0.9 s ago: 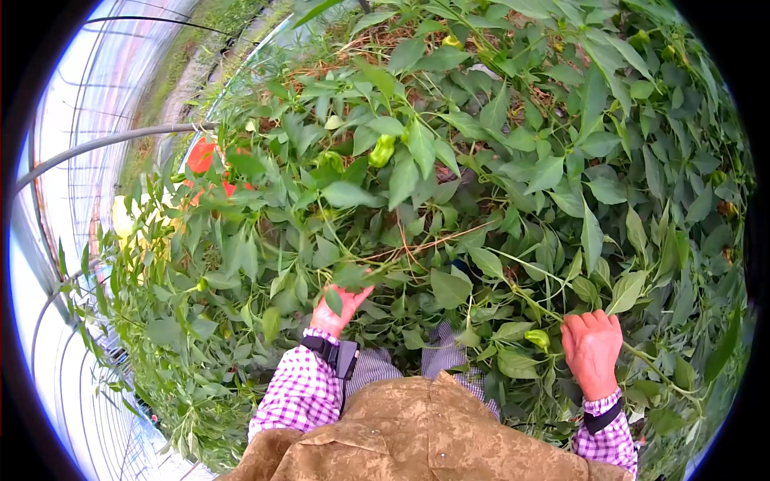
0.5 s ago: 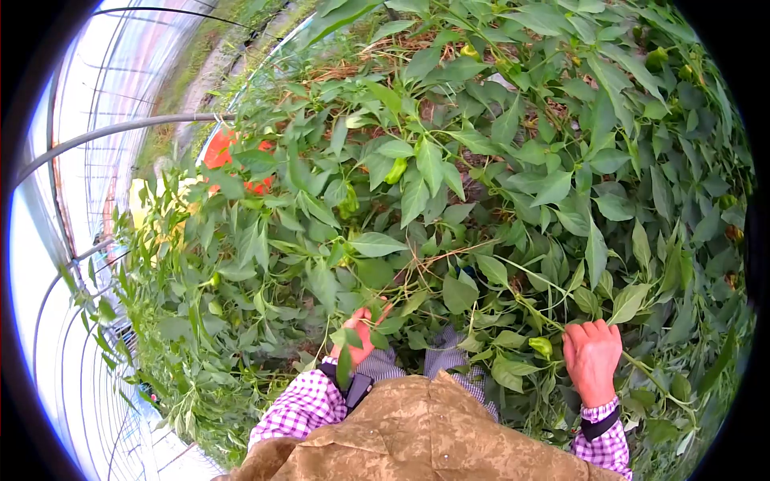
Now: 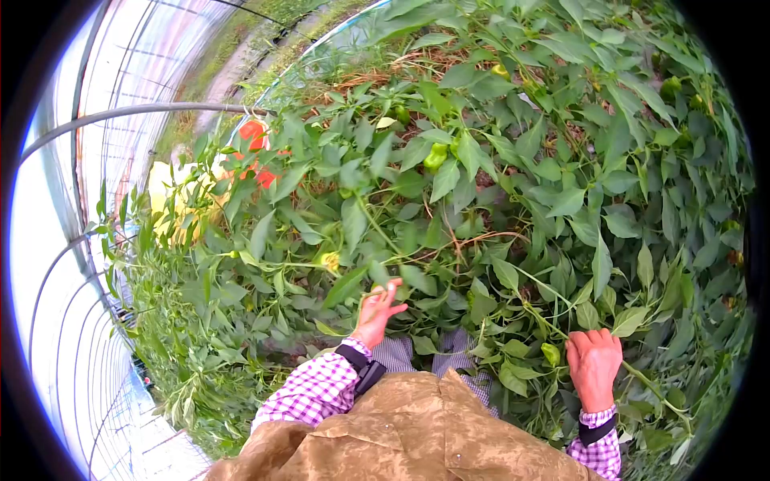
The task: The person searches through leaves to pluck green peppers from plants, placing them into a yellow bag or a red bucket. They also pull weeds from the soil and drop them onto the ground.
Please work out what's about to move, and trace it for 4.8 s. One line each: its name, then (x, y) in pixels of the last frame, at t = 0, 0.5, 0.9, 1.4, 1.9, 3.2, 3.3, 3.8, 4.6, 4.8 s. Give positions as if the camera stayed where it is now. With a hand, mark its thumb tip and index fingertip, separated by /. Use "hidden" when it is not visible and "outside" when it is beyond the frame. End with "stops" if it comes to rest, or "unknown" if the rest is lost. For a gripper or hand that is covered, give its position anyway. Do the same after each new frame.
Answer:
light green curved pepper with long stem: hidden hidden hidden hidden hidden (375, 208) (375, 214) (385, 225) (371, 223) (360, 239)
darker green glossy pepper: hidden hidden hidden hidden hidden hidden hidden hidden (409, 187) (385, 211)
left hand: (390, 281)/(398, 278) (418, 294)/(427, 286) (399, 308)/(405, 306) (347, 252)/(353, 237) (379, 236)/(380, 230) (385, 225)/(379, 202) (383, 220)/(378, 200) (382, 228)/(382, 212) (359, 232)/(370, 219) (335, 245)/(363, 230)
right hand: (572, 344)/(576, 336) (444, 282)/(446, 266) (363, 263)/(375, 239) (370, 310)/(373, 309) (397, 175)/(402, 177) (369, 192)/(375, 203) (368, 183)/(368, 195) (440, 192)/(443, 183) (419, 201)/(429, 206) (403, 235)/(412, 231)

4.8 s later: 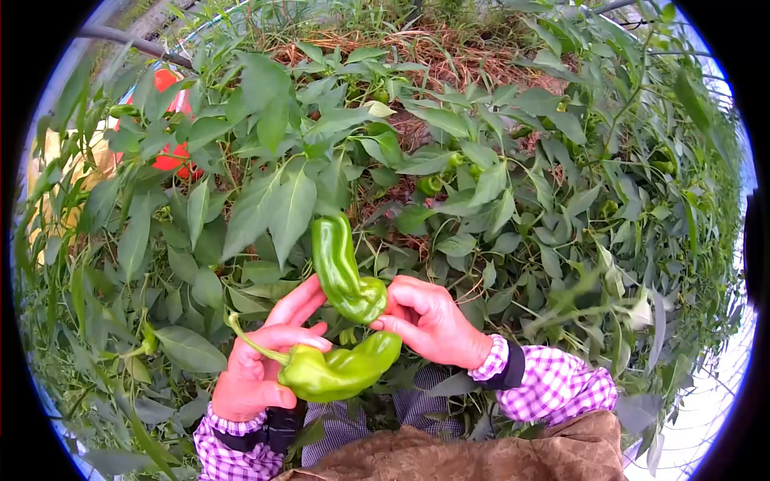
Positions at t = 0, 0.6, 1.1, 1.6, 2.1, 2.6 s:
light green curved pepper with long stem: (338, 372) (397, 413) hidden hidden hidden hidden
darker green glossy pepper: (342, 272) (351, 322) hidden hidden hidden hidden
left hand: (296, 403)/(327, 339) (343, 429)/(377, 350) unknown
right hand: (378, 319)/(394, 314) (432, 349)/(439, 341) (436, 387)/(430, 376) (471, 416)/(470, 405) (493, 163)/(487, 162) (508, 209)/(513, 202)

